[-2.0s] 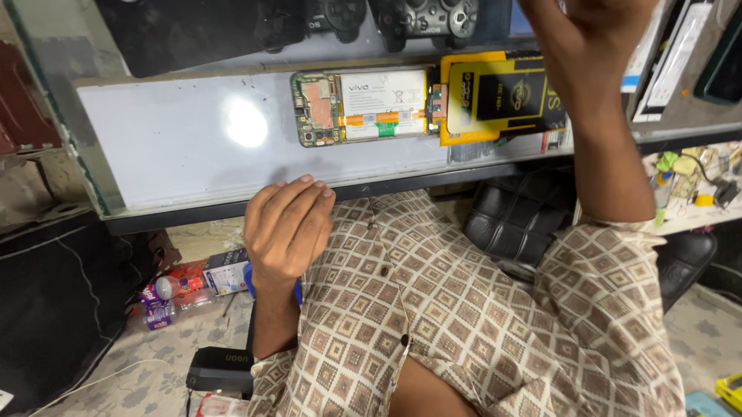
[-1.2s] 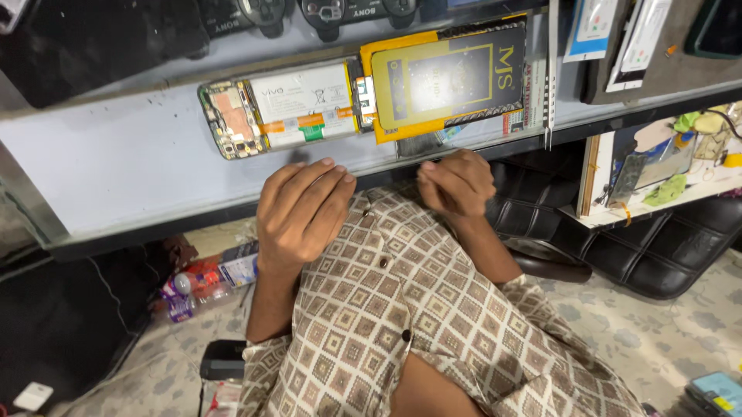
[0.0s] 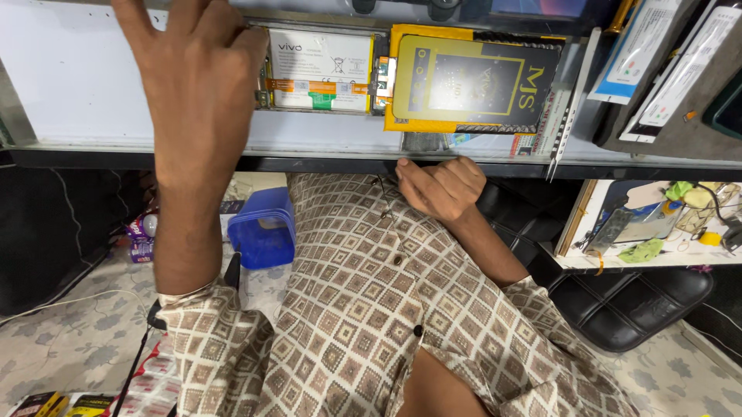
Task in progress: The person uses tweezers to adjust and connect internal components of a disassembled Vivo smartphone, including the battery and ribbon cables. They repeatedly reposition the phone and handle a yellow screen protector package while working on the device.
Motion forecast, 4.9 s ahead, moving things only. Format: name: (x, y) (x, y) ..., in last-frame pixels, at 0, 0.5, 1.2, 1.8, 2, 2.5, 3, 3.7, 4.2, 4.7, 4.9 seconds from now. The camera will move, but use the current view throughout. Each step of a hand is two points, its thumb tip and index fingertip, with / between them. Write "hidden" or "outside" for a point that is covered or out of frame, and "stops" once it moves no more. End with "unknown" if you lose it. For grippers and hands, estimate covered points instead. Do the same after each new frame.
disassembled Vivo smartphone: (304, 67) (329, 70) (331, 68) (340, 67) (346, 62) stops
left hand: (230, 64)/(241, 58) (249, 70)/(260, 66) (262, 72)/(272, 58) (280, 72)/(286, 52) (314, 106)/(311, 84) (231, 101)/(227, 86) (236, 98)/(234, 84) (243, 98)/(243, 90) (269, 144)/(264, 146) (288, 142)/(277, 152) (284, 139)/(276, 151)
right hand: (405, 162)/(405, 162) (422, 157)/(420, 157) (429, 154)/(425, 153) (430, 154)/(429, 152) (430, 154)/(432, 153) (452, 163)/(452, 162) (460, 142)/(461, 140) (464, 142)/(465, 137) (447, 156)/(455, 159) (441, 156)/(452, 166) (440, 152)/(450, 163)

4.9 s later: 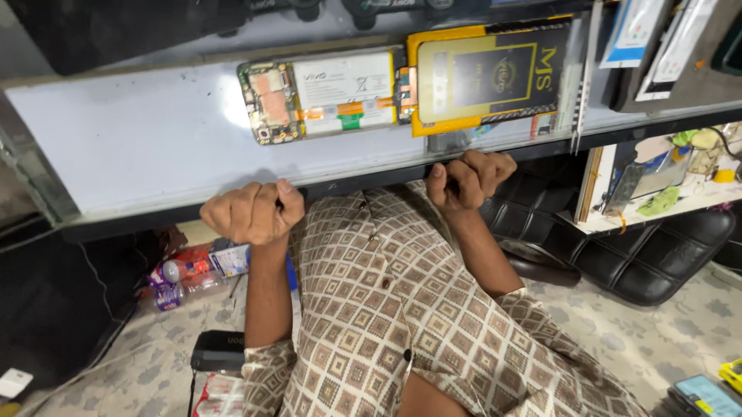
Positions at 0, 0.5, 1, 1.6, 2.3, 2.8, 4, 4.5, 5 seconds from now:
yellow and black screen package: (487, 75) (487, 75) (482, 76) (482, 78) (485, 78) (479, 71) (479, 87) (495, 92) (495, 92)
left hand: (280, 178)/(274, 189) (305, 161)/(289, 171) (266, 128)/(255, 112) (270, 134)/(275, 103) (275, 130)/(283, 101) (272, 127)/(272, 107) (293, 130)/(287, 110) (327, 126)/(294, 101) (298, 123)/(295, 106)
right hand: (437, 161)/(449, 169) (450, 149)/(463, 153) (454, 136)/(463, 135) (450, 138)/(455, 138) (470, 137)/(477, 131) (505, 121)/(513, 111) (495, 119)/(506, 107) (393, 190)/(400, 173) (334, 231)/(335, 148)

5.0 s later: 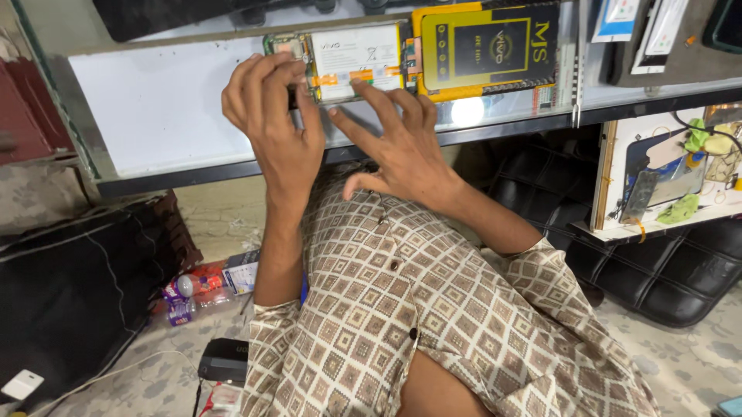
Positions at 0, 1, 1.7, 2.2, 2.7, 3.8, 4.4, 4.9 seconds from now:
left hand: (303, 88)/(300, 70) (310, 92)/(305, 77) (312, 90)/(308, 77) (310, 90)/(306, 77) (312, 92)/(307, 78) stops
right hand: (338, 197)/(338, 116) (339, 189)/(353, 107) stops

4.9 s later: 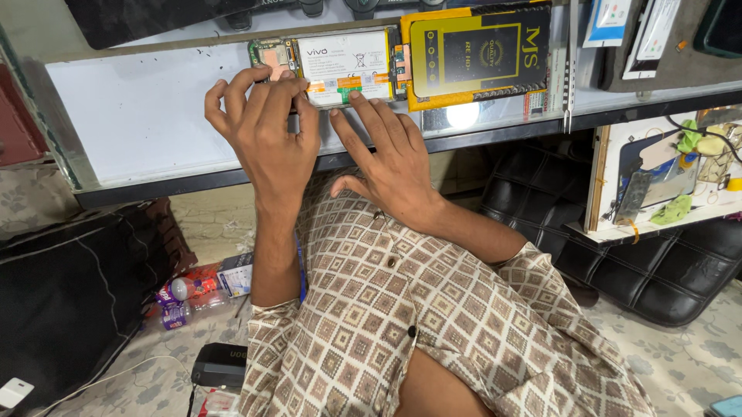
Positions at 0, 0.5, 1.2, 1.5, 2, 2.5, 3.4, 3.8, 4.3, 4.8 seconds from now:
left hand: (300, 93)/(300, 86) (301, 93)/(302, 86) (296, 97)/(303, 85) (294, 99)/(300, 85) (298, 126)/(290, 102) (295, 128)/(296, 107) (300, 114)/(295, 97) (301, 113)/(295, 102) (297, 119)/(293, 101) (298, 121)/(295, 99)
right hand: (329, 192)/(337, 114) (333, 193)/(336, 114) (333, 191)/(337, 112) (335, 191)/(336, 114) (333, 196)/(334, 119) (332, 199)/(334, 118) (341, 188)/(338, 112) (344, 180)/(338, 109) (364, 186)/(340, 112) (366, 192)/(342, 113)

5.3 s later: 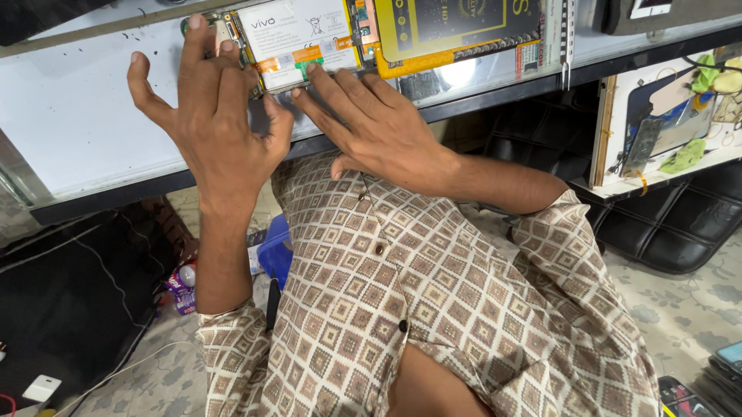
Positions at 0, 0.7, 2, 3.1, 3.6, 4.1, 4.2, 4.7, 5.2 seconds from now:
straight perforated metal tweezers: (568, 30) (568, 30) (568, 30) outside outside outside outside stops
right hand: (343, 178)/(301, 91) (339, 181)/(300, 93) (328, 188)/(296, 97) (546, 43)/(574, 19) (529, 42)/(553, 19) (515, 49)/(534, 27) (527, 53)/(548, 35) (595, 59)/(609, 51) (571, 47)/(600, 24)

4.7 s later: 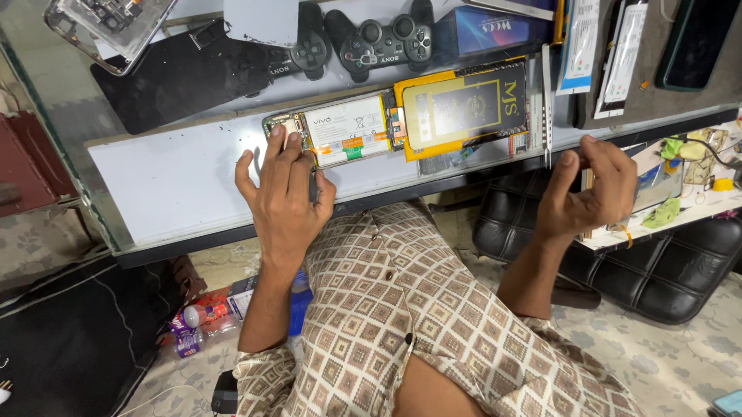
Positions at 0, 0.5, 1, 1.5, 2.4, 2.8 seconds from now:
right hand: (576, 145)/(586, 139) (558, 133)/(578, 119) (534, 134)/(558, 119) (542, 128)/(557, 116) (540, 134)/(568, 115) (533, 139)/(565, 117)

